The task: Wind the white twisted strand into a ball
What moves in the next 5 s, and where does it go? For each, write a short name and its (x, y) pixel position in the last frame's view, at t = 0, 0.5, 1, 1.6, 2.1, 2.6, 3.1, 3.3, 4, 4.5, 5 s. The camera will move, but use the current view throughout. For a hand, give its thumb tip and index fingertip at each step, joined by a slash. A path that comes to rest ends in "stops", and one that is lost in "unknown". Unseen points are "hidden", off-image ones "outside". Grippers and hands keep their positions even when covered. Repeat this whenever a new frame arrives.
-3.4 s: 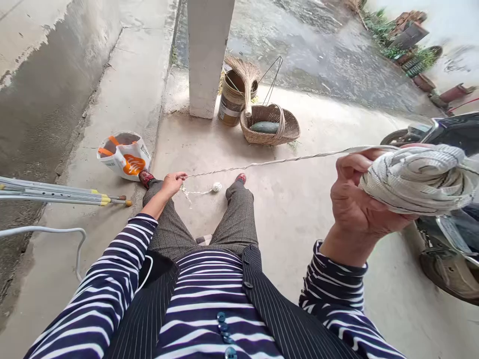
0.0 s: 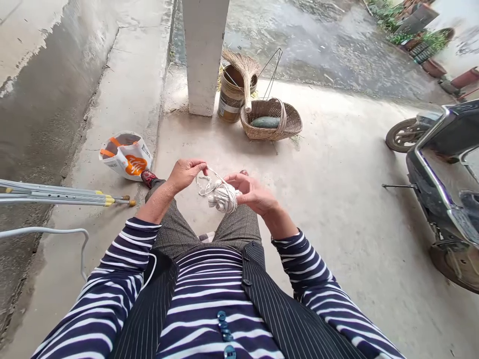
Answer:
large ball of white twisted strand: (224, 196) (221, 192) (228, 200) (231, 190) (218, 205) (221, 208) (252, 193) (270, 192) (313, 215) (327, 230) (230, 192)
left hand: (208, 166)/(207, 176) (223, 207)/(220, 218) (213, 201)/(215, 205) (222, 222)/(218, 231) (212, 209)/(208, 214) (214, 197)/(215, 200) (209, 195)/(210, 199) (204, 188)/(206, 192) (176, 154)/(182, 155) (159, 144)/(165, 141) (227, 194)/(230, 191)
right hand: (230, 205)/(224, 184) (226, 200)/(223, 184) (230, 209)/(229, 192) (234, 198)/(237, 187) (221, 211)/(217, 197) (223, 218)/(222, 199) (251, 200)/(251, 181) (271, 201)/(264, 178) (332, 220)/(310, 202) (331, 216)/(311, 209) (232, 201)/(229, 182)

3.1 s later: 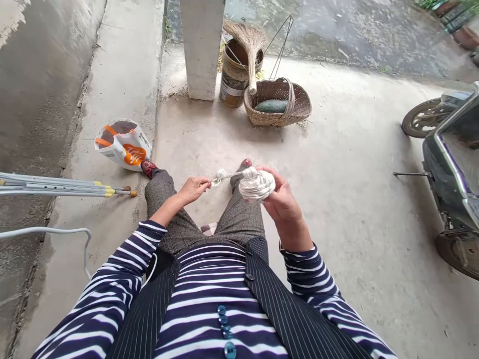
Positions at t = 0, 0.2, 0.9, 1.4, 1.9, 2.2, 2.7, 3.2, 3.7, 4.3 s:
large ball of white twisted strand: (256, 184) (277, 183) (333, 213) (349, 231) (231, 183) (233, 180) (228, 178) (217, 199) (243, 177) (306, 150)
left hand: (210, 186)/(210, 190) (204, 178)/(206, 182) (172, 143)/(179, 143) (153, 131)/(160, 128) (228, 185)/(231, 182) (219, 196)/(216, 206) (213, 201)/(209, 210) (211, 183)/(215, 185) (215, 190)/(217, 195) (197, 186)/(199, 190)
right hand: (254, 193)/(254, 171) (279, 194)/(270, 168) (360, 221)/(329, 196) (356, 215)/(328, 204) (233, 193)/(230, 173) (233, 189)/(233, 171) (227, 185)/(229, 172) (220, 211)/(219, 191) (240, 187)/(245, 166) (299, 161)/(308, 143)

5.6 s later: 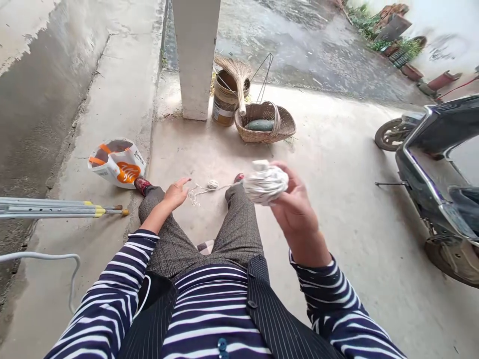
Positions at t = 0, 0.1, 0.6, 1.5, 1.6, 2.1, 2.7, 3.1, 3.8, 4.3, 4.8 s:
large ball of white twisted strand: (266, 182) (244, 182) (244, 175) (321, 175) (294, 181) (245, 179) (246, 166) (235, 168) (214, 216) (231, 210) (286, 197)
left hand: (190, 189)/(194, 180) (203, 188)/(206, 177) (219, 201)/(219, 212) (174, 189)/(177, 191) (181, 187)/(185, 181) (225, 194)/(227, 204) (215, 210)/(219, 211) (213, 218)/(219, 221) (210, 196)/(211, 200) (208, 198)/(210, 201) (198, 197)/(200, 200)
right hand: (265, 184)/(267, 164) (243, 177)/(240, 165) (243, 172)/(243, 162) (314, 185)/(316, 162) (289, 188)/(290, 161) (245, 185)/(250, 169) (242, 172)/(251, 159) (232, 177)/(237, 164) (215, 228)/(215, 202) (229, 222)/(233, 199) (282, 205)/(287, 182)

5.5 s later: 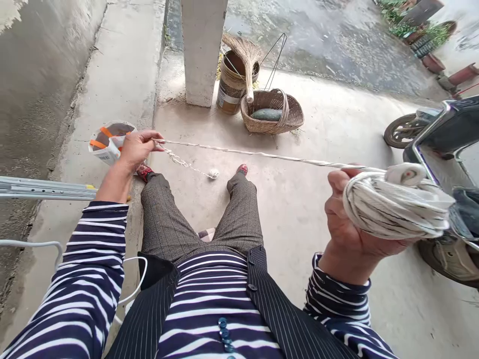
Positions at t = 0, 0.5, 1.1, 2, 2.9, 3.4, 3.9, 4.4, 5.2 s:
large ball of white twisted strand: (397, 202) (422, 204) (258, 180) (304, 167) (413, 158) (468, 159) (250, 170) (251, 182) (280, 192)
right hand: (412, 207)/(369, 170) (449, 218)/(417, 175) (258, 185)/(258, 169) (307, 173)/(307, 160) (416, 159)/(439, 131) outside (251, 175)/(249, 159) (252, 189)/(252, 169) (281, 203)/(279, 175)

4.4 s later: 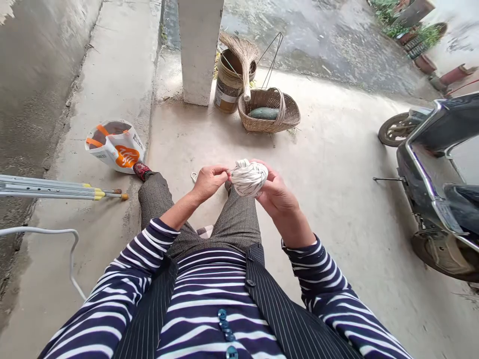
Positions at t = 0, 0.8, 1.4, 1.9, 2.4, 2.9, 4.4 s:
large ball of white twisted strand: (249, 177) (277, 186) (259, 178) (236, 177) (220, 200) (237, 195) hidden
left hand: (228, 174)/(232, 180) (217, 185)/(223, 188) (230, 192)/(231, 201) (216, 201)/(209, 210) (216, 184)/(213, 190) (223, 194)/(218, 202) (170, 178)/(175, 174)
right hand: (249, 183)/(250, 165) (277, 195)/(275, 170) (257, 183)/(256, 163) (234, 183)/(237, 171) (221, 209)/(219, 192) (234, 206)/(236, 180) unknown

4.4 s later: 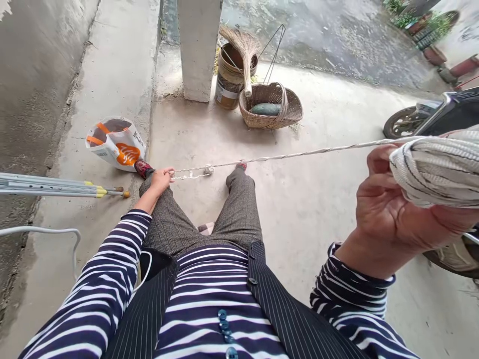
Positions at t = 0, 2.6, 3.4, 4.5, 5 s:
large ball of white twisted strand: hidden (471, 160) (335, 145) (262, 168) (250, 183)
left hand: (171, 175)/(176, 171) (142, 150)/(144, 147) (32, 99)/(125, 90) (238, 171)/(234, 180) (239, 193)/(232, 199)

